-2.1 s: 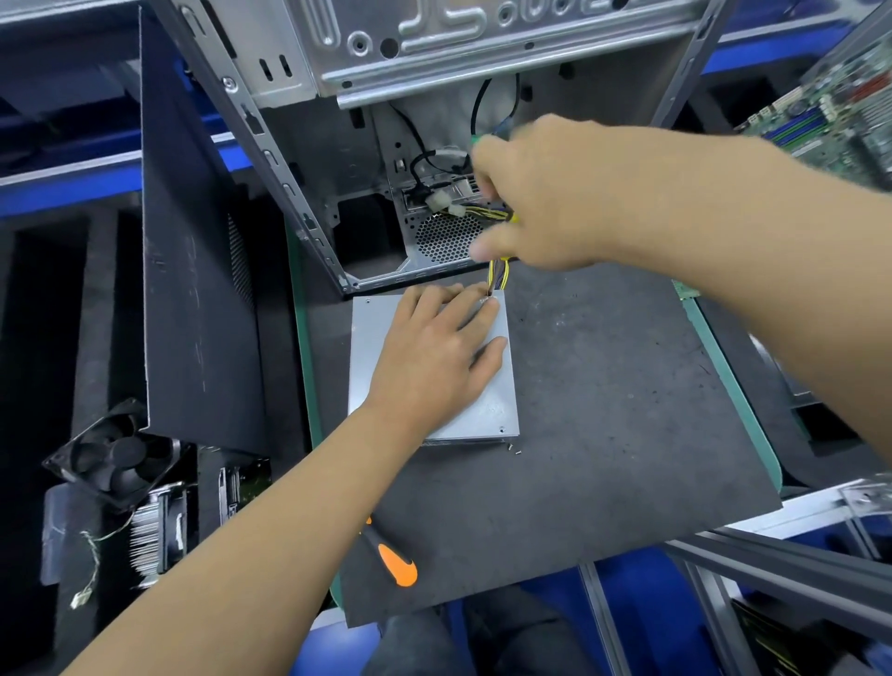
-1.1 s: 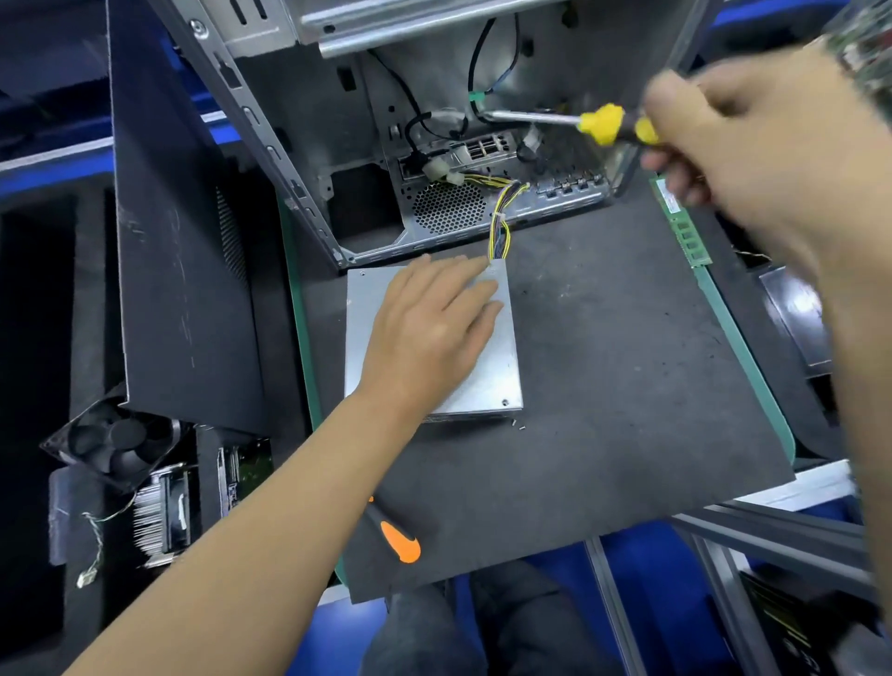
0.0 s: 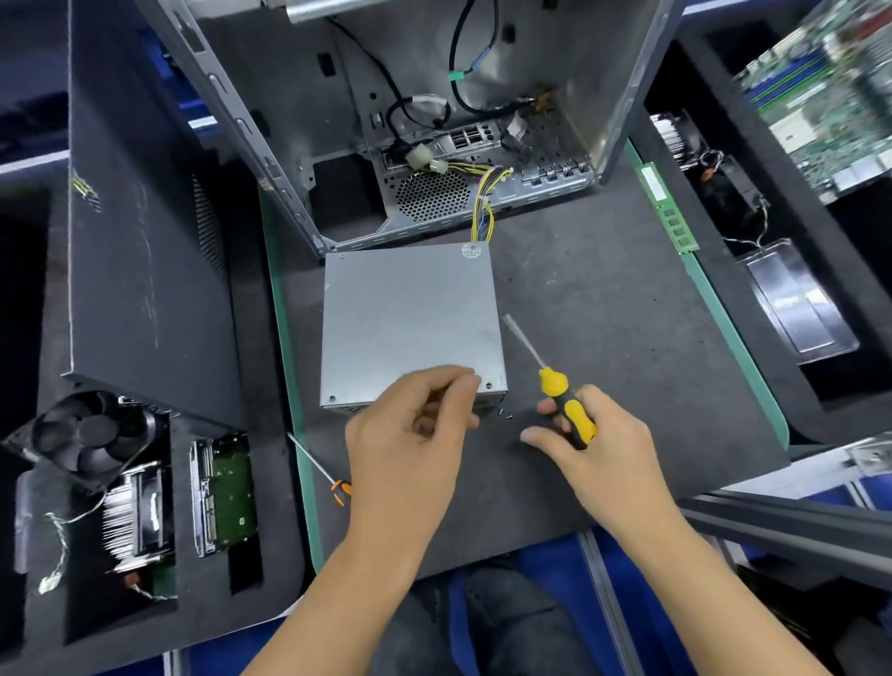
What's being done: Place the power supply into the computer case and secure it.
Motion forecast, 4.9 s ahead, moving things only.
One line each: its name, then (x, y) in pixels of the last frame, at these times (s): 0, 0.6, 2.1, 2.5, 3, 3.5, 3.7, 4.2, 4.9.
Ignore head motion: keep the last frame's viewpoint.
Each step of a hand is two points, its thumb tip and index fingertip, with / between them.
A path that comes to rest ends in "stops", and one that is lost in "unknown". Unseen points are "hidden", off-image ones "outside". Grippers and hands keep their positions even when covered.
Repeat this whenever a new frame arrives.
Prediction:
yellow and black screwdriver: (555, 383) (527, 393) (464, 415) (521, 365) (590, 318) (595, 347) (581, 354) (577, 358) (552, 362)
small metal screw: (509, 415) (506, 409) hidden hidden hidden hidden (499, 378) stops
left hand: (470, 381)/(474, 374) (471, 444)/(477, 435) (461, 387)/(468, 370) (477, 378)/(476, 379) (481, 380)/(482, 381) (480, 371)/(483, 383) (476, 367)/(481, 378) stops
right hand: (524, 428)/(557, 429) (510, 414)/(530, 419) (503, 400)/(500, 402) (496, 390)/(533, 414) (655, 292)/(672, 301) (661, 286)/(672, 310) (633, 301)/(649, 324) (630, 308)/(641, 326) (578, 333)/(602, 330)

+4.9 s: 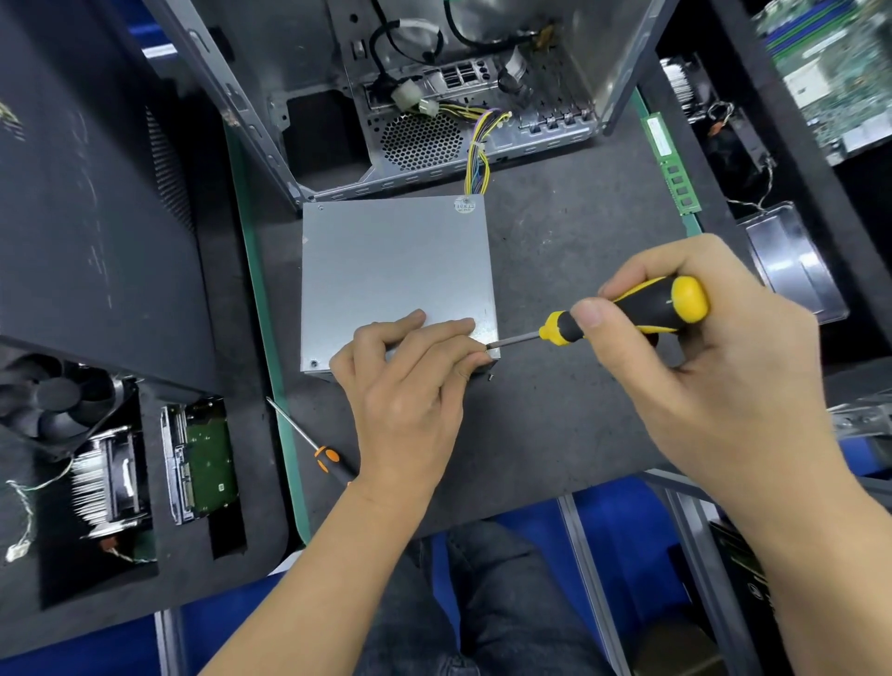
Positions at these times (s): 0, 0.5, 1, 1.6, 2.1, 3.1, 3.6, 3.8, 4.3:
yellow and black screwdriver: (557, 329) (592, 316) (589, 322) (587, 324) (587, 323) (581, 326) (562, 330) (567, 330) (553, 333)
left hand: (465, 331)/(472, 342) (483, 344)/(470, 335) (489, 342)/(483, 336) (486, 352)/(474, 340) (477, 351)/(474, 351) (442, 345)/(462, 349) stops
right hand: (589, 297)/(614, 294) (654, 270)/(666, 292) (656, 271)/(662, 290) (659, 273)/(658, 294) (649, 271)/(652, 292) (645, 278)/(654, 296) (603, 291)/(632, 296) (616, 285)/(641, 294) (591, 301)/(620, 303)

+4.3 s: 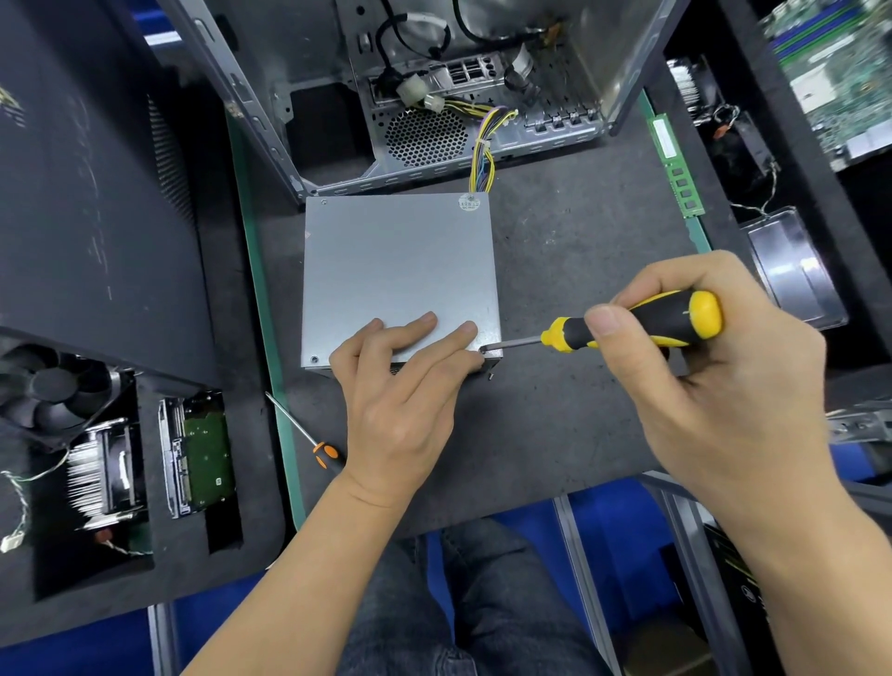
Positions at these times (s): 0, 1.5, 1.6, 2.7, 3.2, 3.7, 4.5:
yellow and black screwdriver: (559, 334) (547, 328) (545, 327) hidden hidden (508, 328) (519, 327)
right hand: (598, 304)/(627, 306) (568, 279)/(607, 293) (568, 280)/(604, 290) unknown

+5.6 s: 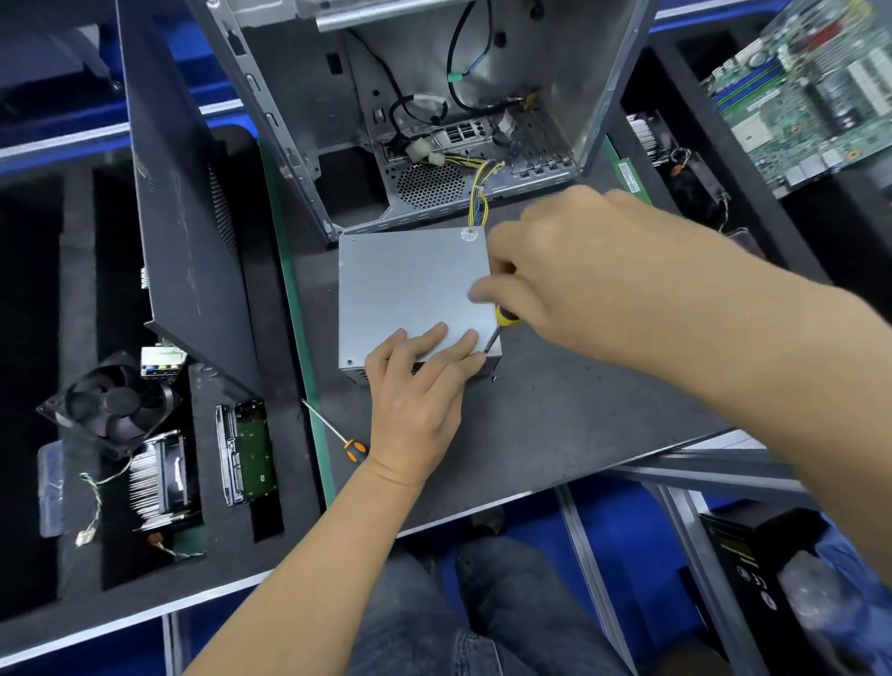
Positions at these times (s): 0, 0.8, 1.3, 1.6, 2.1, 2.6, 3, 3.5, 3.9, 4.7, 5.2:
yellow and black screwdriver: (506, 315) (510, 314) (517, 318) (518, 314) (522, 317) (528, 295) (461, 344) (430, 344) (412, 343) (404, 327) (419, 302)
small metal screw: (493, 378) (493, 378) (493, 378) hidden hidden hidden (374, 381) (352, 382) (344, 388) (339, 382) (346, 351)
left hand: (442, 354)/(465, 354) (437, 353)/(451, 343) (487, 400)/(486, 392) (469, 417)/(486, 392) (471, 404)/(482, 396) (442, 403)/(447, 394) (358, 389)/(376, 388) (341, 388)/(355, 380) (332, 394)/(342, 381) (326, 383)/(331, 365) (335, 353)/(349, 360)
right hand: (472, 284)/(504, 279) (506, 293)/(506, 285) (480, 281)/(534, 278) (517, 308)/(515, 289) (501, 284)/(545, 272) (522, 232)/(560, 252) (493, 288)/(505, 328) (460, 289)/(464, 321) (436, 283)/(448, 312) (412, 284)/(407, 328) (430, 259)/(427, 296)

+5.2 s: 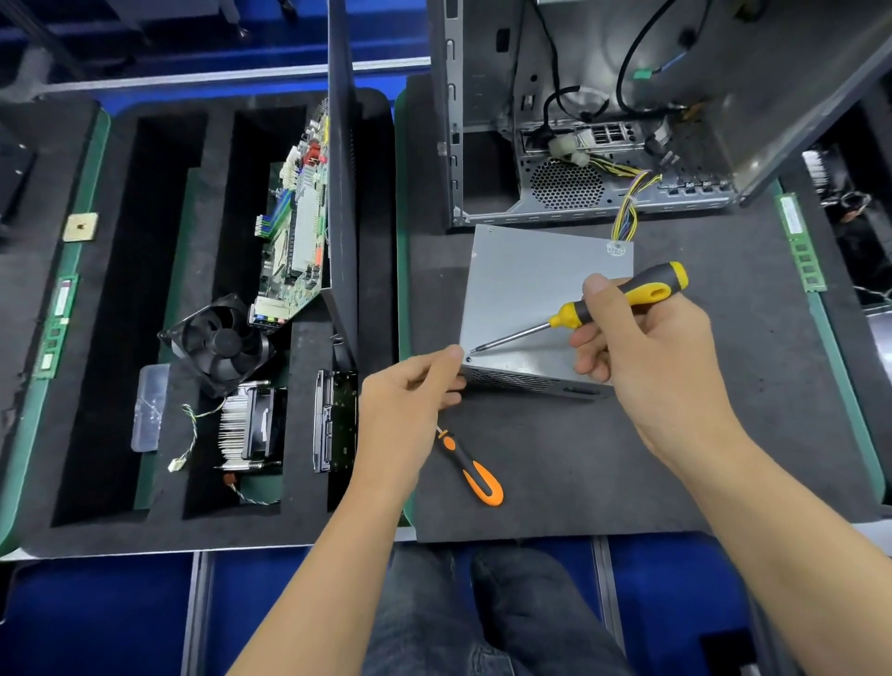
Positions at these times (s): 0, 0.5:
right hand: (596, 273)/(579, 311) (572, 276)/(567, 309)

